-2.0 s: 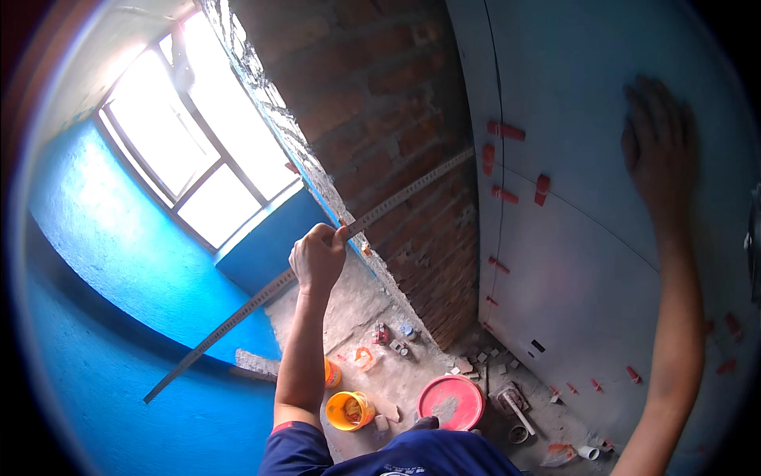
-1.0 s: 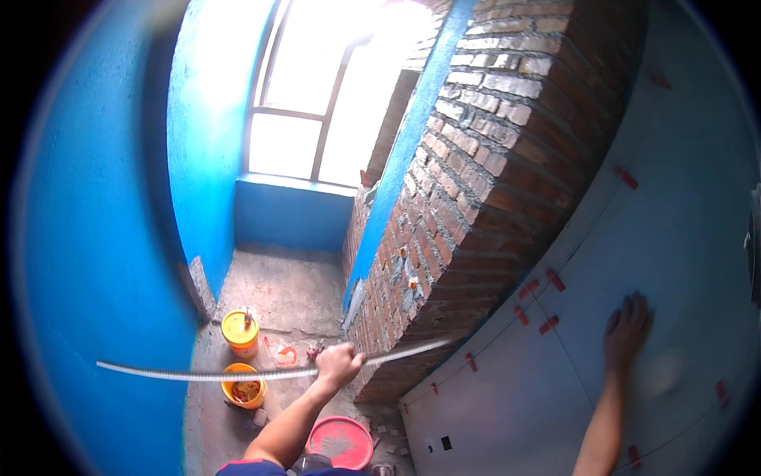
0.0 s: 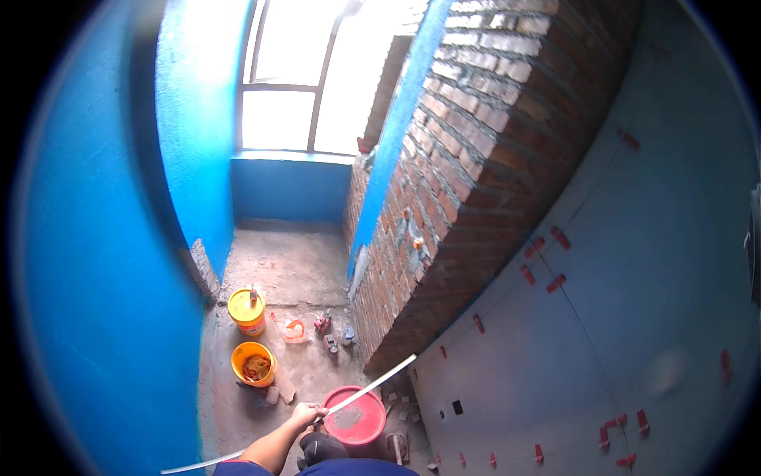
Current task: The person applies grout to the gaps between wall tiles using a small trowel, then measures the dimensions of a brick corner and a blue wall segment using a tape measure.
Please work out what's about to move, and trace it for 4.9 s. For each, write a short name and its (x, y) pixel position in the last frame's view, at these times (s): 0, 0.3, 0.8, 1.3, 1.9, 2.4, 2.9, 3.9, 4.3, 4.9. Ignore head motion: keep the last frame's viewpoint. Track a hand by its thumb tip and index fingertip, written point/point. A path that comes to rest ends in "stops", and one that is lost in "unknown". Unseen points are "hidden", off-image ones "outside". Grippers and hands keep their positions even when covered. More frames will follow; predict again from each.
long white measuring stick: (309, 420) (294, 348) (166, 311) (172, 242) (315, 161) (349, 186) (374, 157) (385, 148) (389, 149) (382, 156)
left hand: (328, 410)/(321, 416) (304, 345)/(303, 354) (144, 291)/(154, 298) (155, 221)/(159, 226) (319, 157)/(317, 160) (363, 199)/(359, 194) (377, 162)/(376, 159) (372, 123)/(373, 124) stops
right hand: outside outside (407, 455)/(403, 456) (323, 378)/(341, 362) (350, 257)/(364, 255) (397, 224)/(391, 230) (405, 197)/(400, 200) (435, 224)/(430, 223) (435, 218)/(435, 221) (440, 253)/(446, 261)

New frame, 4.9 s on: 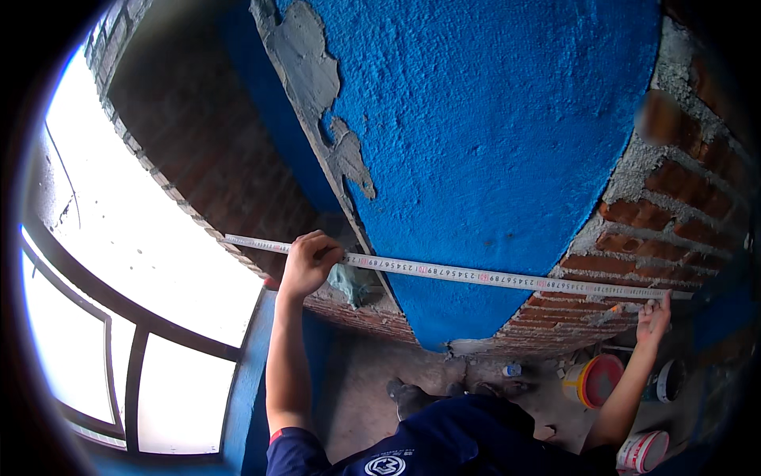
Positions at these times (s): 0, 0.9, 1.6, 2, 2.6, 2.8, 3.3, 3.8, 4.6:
long white measuring stick: (458, 274) (437, 271) (445, 265) (462, 253) (462, 264) (460, 270) (443, 272) (421, 281) (462, 293)
left hand: (338, 254)/(338, 251) (355, 261)/(349, 261) (291, 249)/(266, 256) (271, 232)/(278, 235) (266, 243)/(256, 240) (266, 246)/(257, 242) (265, 247)/(266, 252) (248, 244)/(254, 248) (279, 236)/(283, 228)
right hand: (668, 293)/(664, 287) (669, 289)/(661, 283) (667, 281)/(659, 285) (662, 277)/(668, 275) (677, 254)/(669, 255) (682, 257)/(674, 261) (674, 287)/(667, 293) (645, 297)/(642, 290) (655, 292)/(643, 294)

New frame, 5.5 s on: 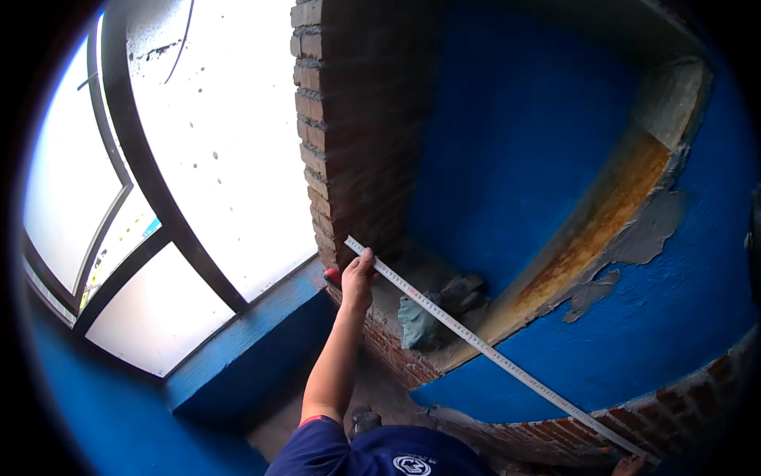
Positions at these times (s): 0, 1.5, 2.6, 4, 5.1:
long white measuring stick: (505, 365) (547, 401) (521, 379) (452, 410) outside
left hand: (363, 249)/(370, 257) (442, 326)/(440, 325) (480, 327)/(479, 341) (432, 393)/(431, 399) (281, 364)/(277, 367)
right hand: (646, 453)/(643, 448) (635, 442)/(626, 439) (632, 470)/(630, 464) outside (378, 454)/(379, 452)

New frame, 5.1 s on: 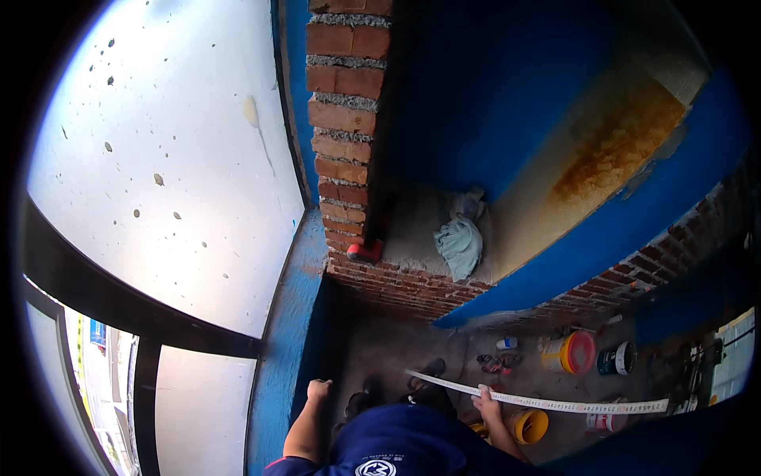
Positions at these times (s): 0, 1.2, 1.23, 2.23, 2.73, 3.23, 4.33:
long white measuring stick: (505, 399) (498, 410) (497, 411) (500, 411) (496, 411) (494, 417) (571, 339)
left hand: (331, 381)/(328, 387) (349, 379)/(343, 381) (350, 378)/(345, 382) (349, 379)/(345, 387) (345, 377)/(340, 385) (335, 380)/(334, 380) (398, 355)/(397, 358)
right hand: (485, 387)/(480, 385) (489, 400)/(478, 406) (489, 401)/(478, 407) (490, 399)/(480, 406) (484, 402)/(475, 408) (478, 405)/(470, 409) (579, 338)/(570, 337)

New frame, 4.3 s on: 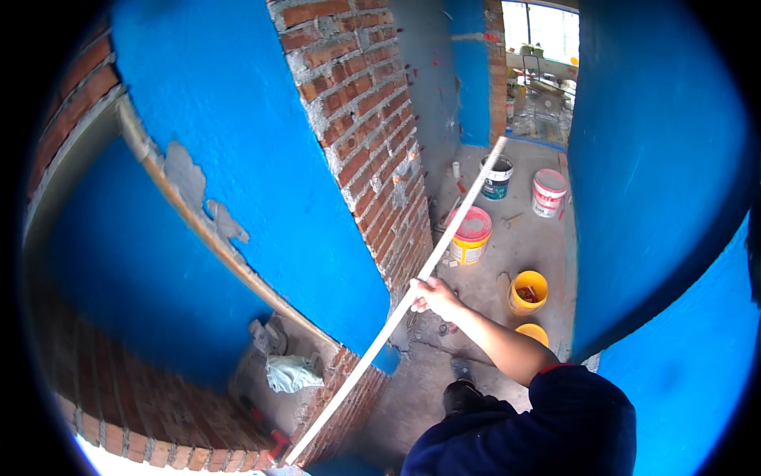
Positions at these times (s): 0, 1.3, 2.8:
long white measuring stick: (411, 294) (604, 263) (607, 350)
left hand: (398, 432)/(401, 432) (392, 344)/(391, 348) (463, 253)/(461, 255)
right hand: (415, 282)/(411, 291) (602, 250)/(600, 264) (581, 356)/(580, 357)

